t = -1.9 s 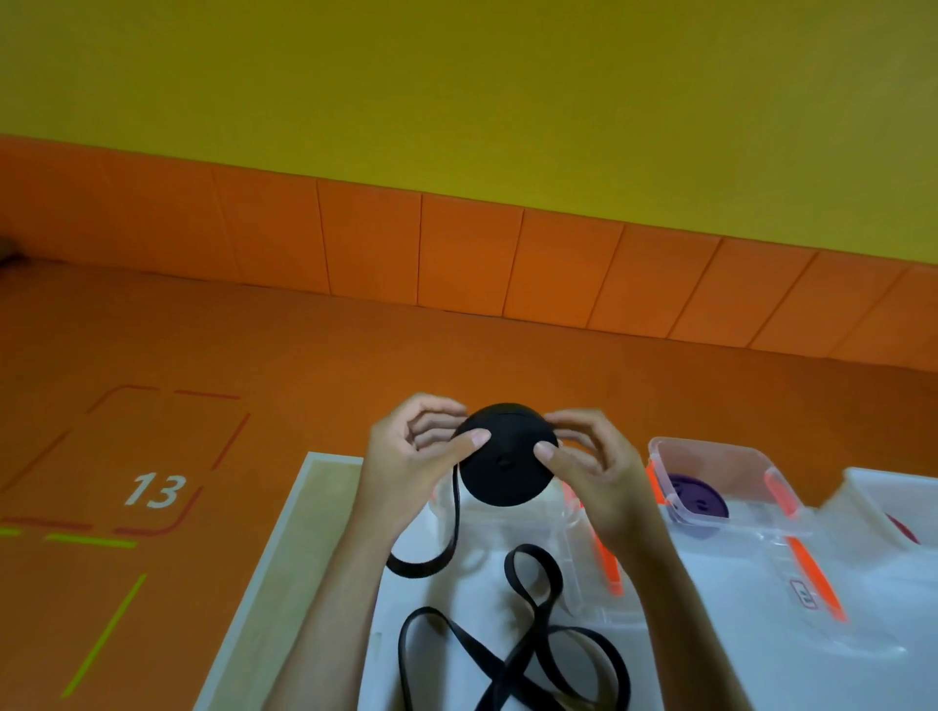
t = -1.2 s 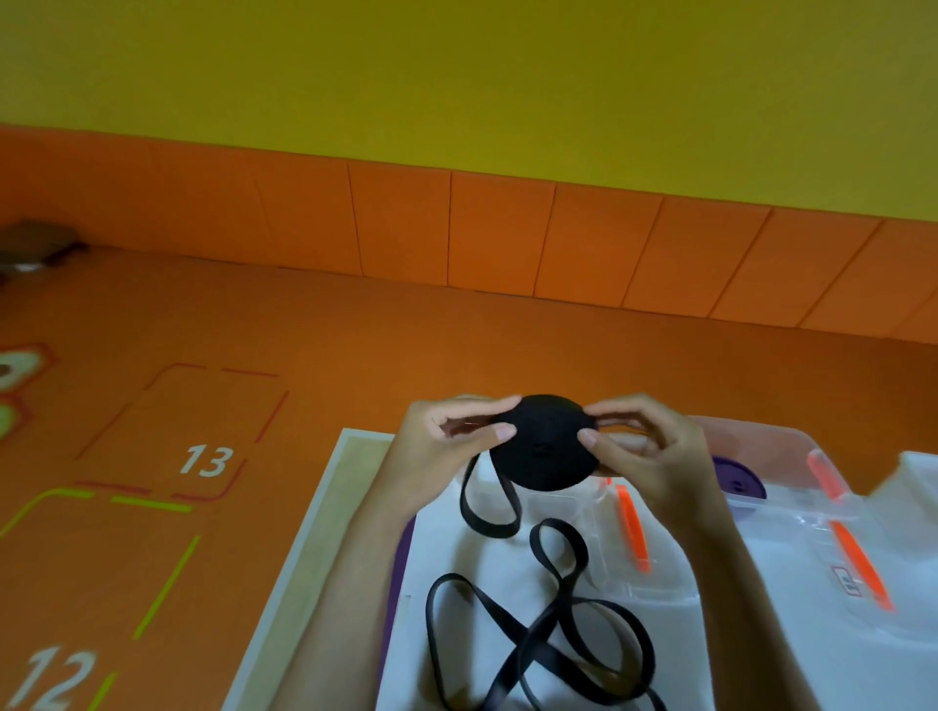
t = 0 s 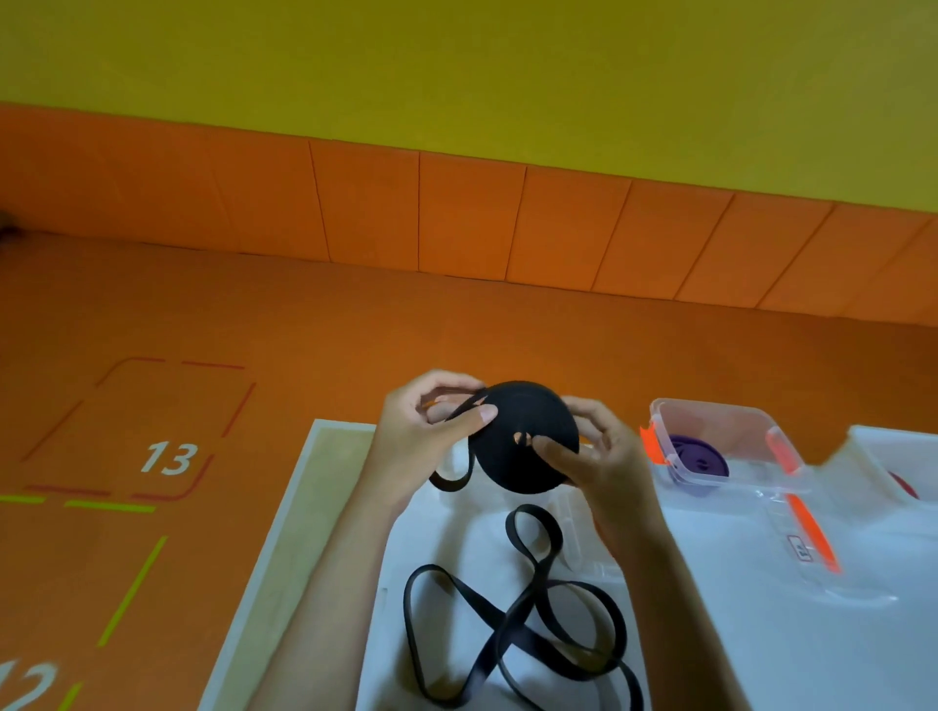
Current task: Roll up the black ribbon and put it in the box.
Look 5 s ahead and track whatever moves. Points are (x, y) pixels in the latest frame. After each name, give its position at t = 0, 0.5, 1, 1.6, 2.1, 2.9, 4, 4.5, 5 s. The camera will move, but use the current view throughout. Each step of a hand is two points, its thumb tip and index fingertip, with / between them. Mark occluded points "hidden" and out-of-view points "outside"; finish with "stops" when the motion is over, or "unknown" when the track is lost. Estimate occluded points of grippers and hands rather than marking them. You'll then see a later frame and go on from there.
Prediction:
narrow black ribbon: (523, 437) (548, 424) (532, 439) (527, 426) (500, 448) (492, 462) stops
left hand: (491, 408)/(481, 384) (504, 422)/(500, 399) (496, 432)/(478, 417) (500, 420)/(494, 405) (479, 445)/(470, 439) (475, 448)/(468, 443) (488, 472)/(486, 476) (542, 605)/(520, 576) (549, 587)/(542, 595)
right hand: (537, 438)/(549, 402) (556, 430)/(564, 407) (542, 437)/(560, 410) (550, 425)/(555, 425) (524, 448)/(527, 443) (501, 466)/(515, 471) (564, 504)/(558, 493) (563, 654)/(556, 629) (583, 638)/(576, 627)

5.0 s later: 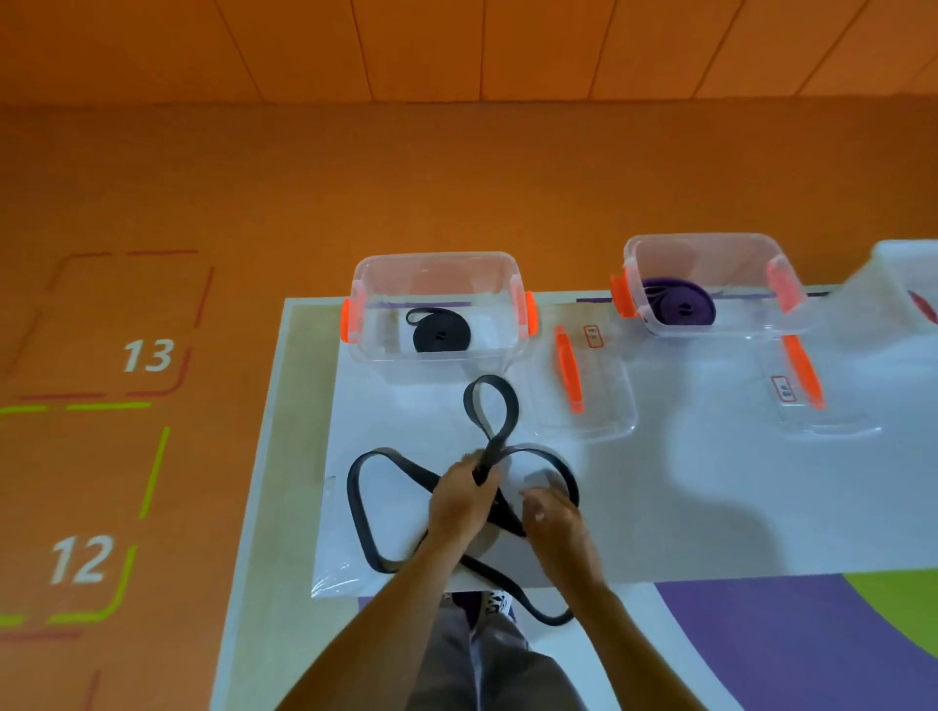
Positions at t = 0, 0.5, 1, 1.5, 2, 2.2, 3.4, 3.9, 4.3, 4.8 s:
wide black ribbon: (484, 491) (482, 484) (482, 474) (467, 434) (447, 437) (448, 448) (501, 392) (519, 370) (504, 360) (497, 363)
left hand: (494, 462)/(491, 467) (496, 484)/(492, 503) (487, 439)/(465, 418) (452, 399)/(442, 375) (436, 386)/(442, 379) (434, 401)/(441, 384) (521, 415)/(509, 382) (547, 395)/(536, 363) (545, 381)/(531, 348) (526, 384)/(510, 347)
right hand: (529, 506)/(524, 495) (478, 455)/(501, 451) (485, 460)/(487, 447) (490, 425)/(494, 388) (469, 422)/(441, 398) (486, 389)/(478, 400) (544, 390)/(560, 370) (560, 371)/(555, 363) (539, 356)/(527, 366) (526, 370)/(519, 360)

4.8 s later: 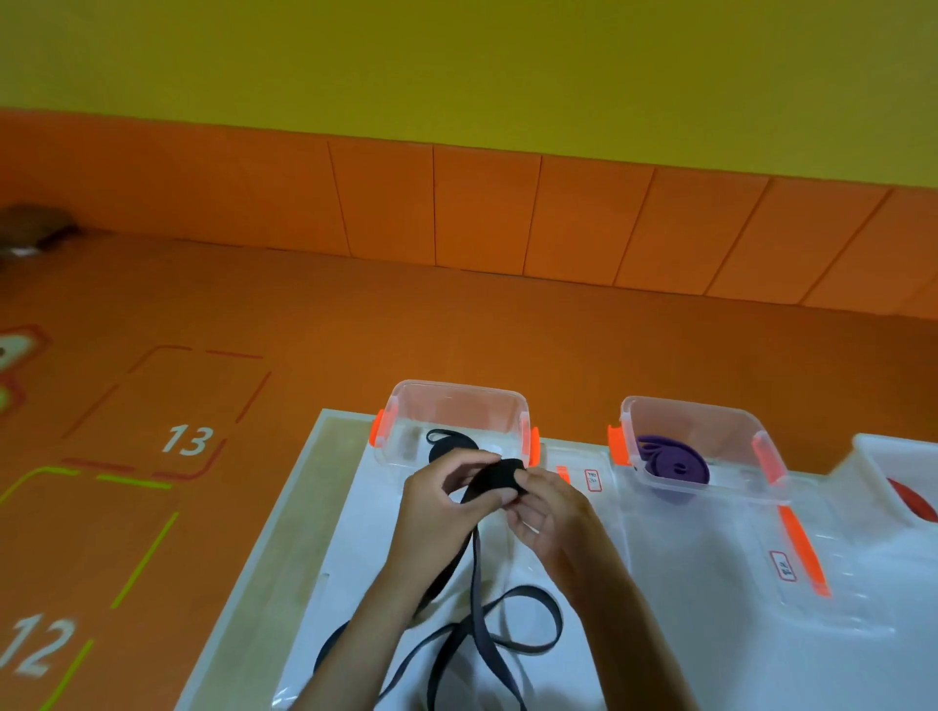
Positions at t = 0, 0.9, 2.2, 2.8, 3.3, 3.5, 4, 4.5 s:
wide black ribbon: (495, 481) (489, 472) (458, 388) (485, 384) (478, 399) (481, 403) (470, 352) (484, 343)
left hand: (511, 490)/(501, 456) (507, 476)/(504, 434) (458, 389)/(442, 359) (472, 385)/(475, 355) (467, 403)/(468, 367) (470, 404)/(467, 372) (458, 360)/(451, 322) (469, 350)/(461, 311)
right hand: (514, 481)/(510, 473) (504, 469)/(505, 460) (478, 401)/(472, 397) (486, 414)/(489, 377) (484, 413)/(481, 388) (495, 413)/(493, 380) (492, 350)/(488, 333) (503, 358)/(508, 338)

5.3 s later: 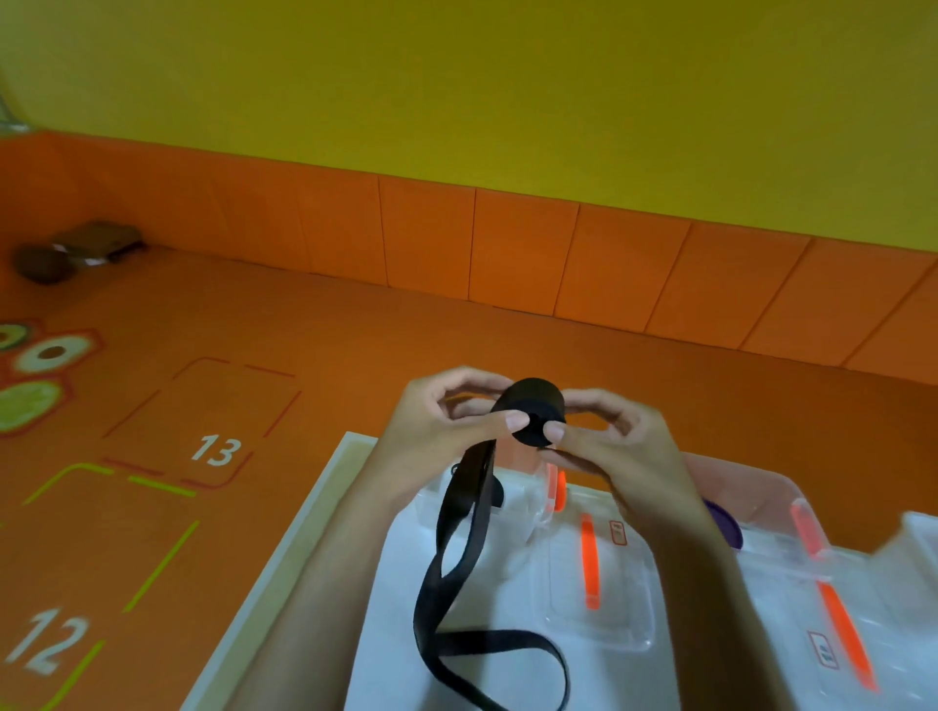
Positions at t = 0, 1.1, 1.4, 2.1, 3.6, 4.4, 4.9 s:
wide black ribbon: (532, 412) (526, 438) (538, 417) (538, 430) (546, 408) (557, 394) (535, 425)
left hand: (521, 414)/(514, 382) (516, 451)/(520, 425) (526, 425)/(521, 391) (524, 448)/(527, 394) (525, 412)/(535, 381) (535, 385)/(540, 352) (532, 428)/(532, 396)
right hand: (548, 431)/(548, 399) (522, 464)/(530, 413) (552, 434)/(550, 402) (545, 458)/(554, 423) (570, 408)/(565, 388) (563, 412)/(571, 389) (553, 414)/(542, 400)

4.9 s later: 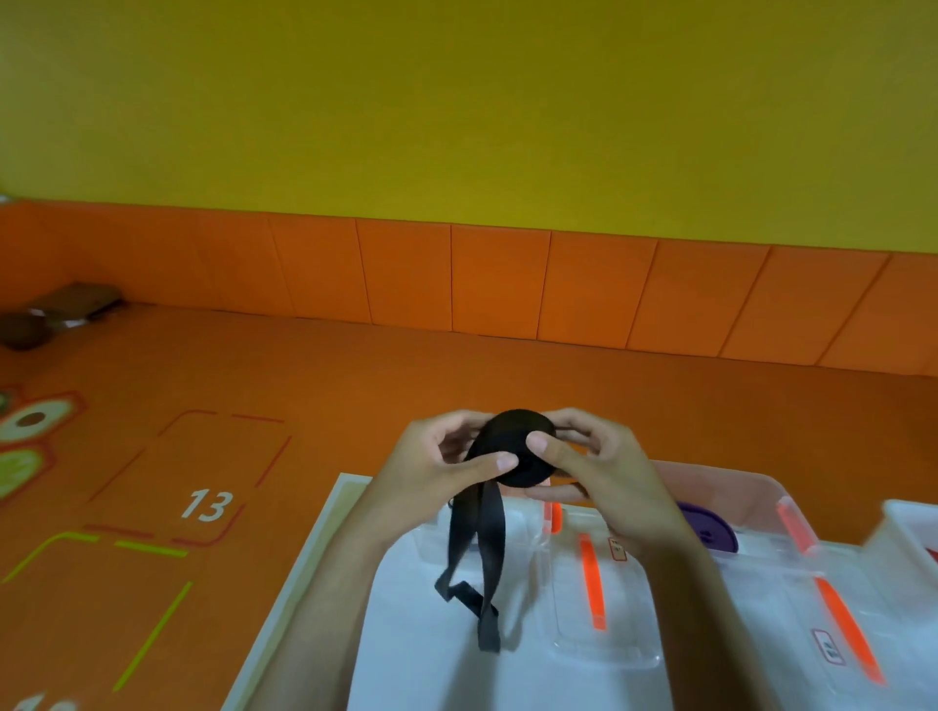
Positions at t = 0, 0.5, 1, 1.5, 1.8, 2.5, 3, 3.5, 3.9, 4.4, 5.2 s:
wide black ribbon: (517, 449) (509, 458) (509, 486) (496, 498) (495, 504) (505, 494) (512, 506) (496, 491) (502, 476) (501, 469) (531, 474)
left hand: (515, 452)/(513, 421) (504, 473)/(499, 432) (507, 499)/(504, 455) (496, 514)/(492, 473) (495, 512)/(490, 468) (491, 512)/(491, 456) (501, 523)/(491, 473) (484, 501)/(485, 459) (461, 518)/(458, 484) (458, 616)/(440, 589) (406, 619)/(417, 608)
right hand: (532, 437)/(523, 424) (523, 475)/(525, 443) (520, 494)/(523, 459) (514, 512)/(515, 473) (506, 522)/(509, 489) (529, 485)/(530, 464) (518, 483)/(515, 462) (501, 479)/(492, 440) (515, 457)/(511, 436) (520, 446)/(518, 422) (547, 454)/(546, 436)

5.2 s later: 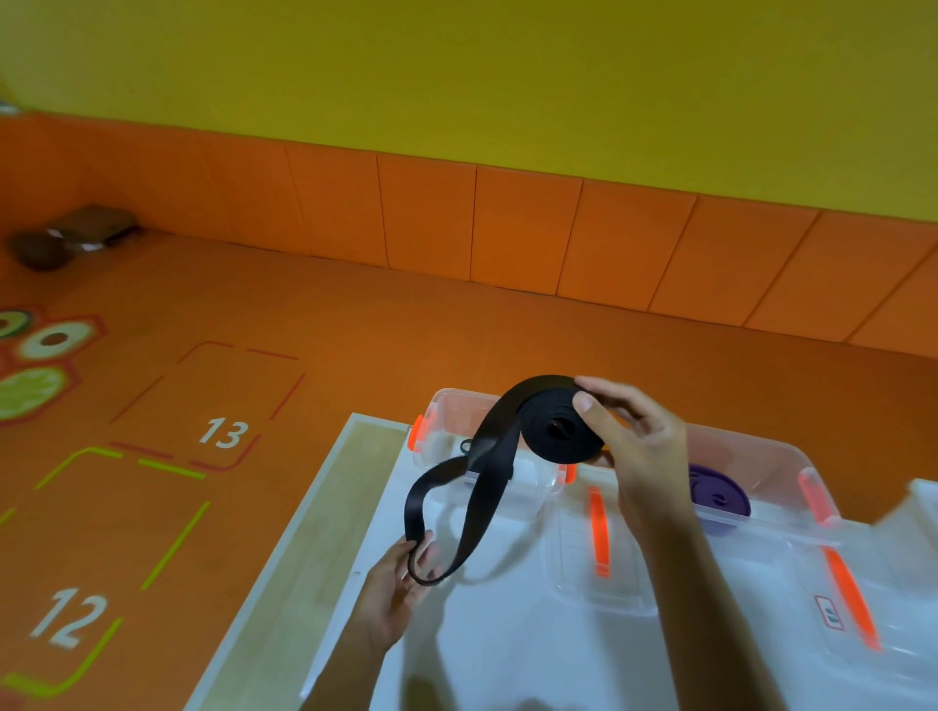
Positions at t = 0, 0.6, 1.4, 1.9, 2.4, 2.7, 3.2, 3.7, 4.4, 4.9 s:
wide black ribbon: (555, 422) (615, 422) (606, 451) (558, 462) (530, 465) (527, 452) (525, 437) (523, 421) (513, 397) (474, 395)
left hand: (417, 551)/(427, 543) (378, 554)/(394, 543) (369, 568)/(371, 593) (403, 539)/(394, 523) (521, 463)/(518, 429) (511, 453)/(507, 417) (504, 447)/(505, 409) (502, 430)/(509, 382) (500, 394)/(498, 356) (453, 392)/(454, 349)
right hand: (581, 400)/(582, 380) (639, 403)/(649, 383) (627, 431)/(636, 414) (572, 442)/(577, 417) (529, 463)/(550, 394) (535, 466)/(546, 419) (527, 453)/(544, 408) (529, 447)/(533, 405) (535, 411)/(538, 383) (487, 425)/(496, 398)

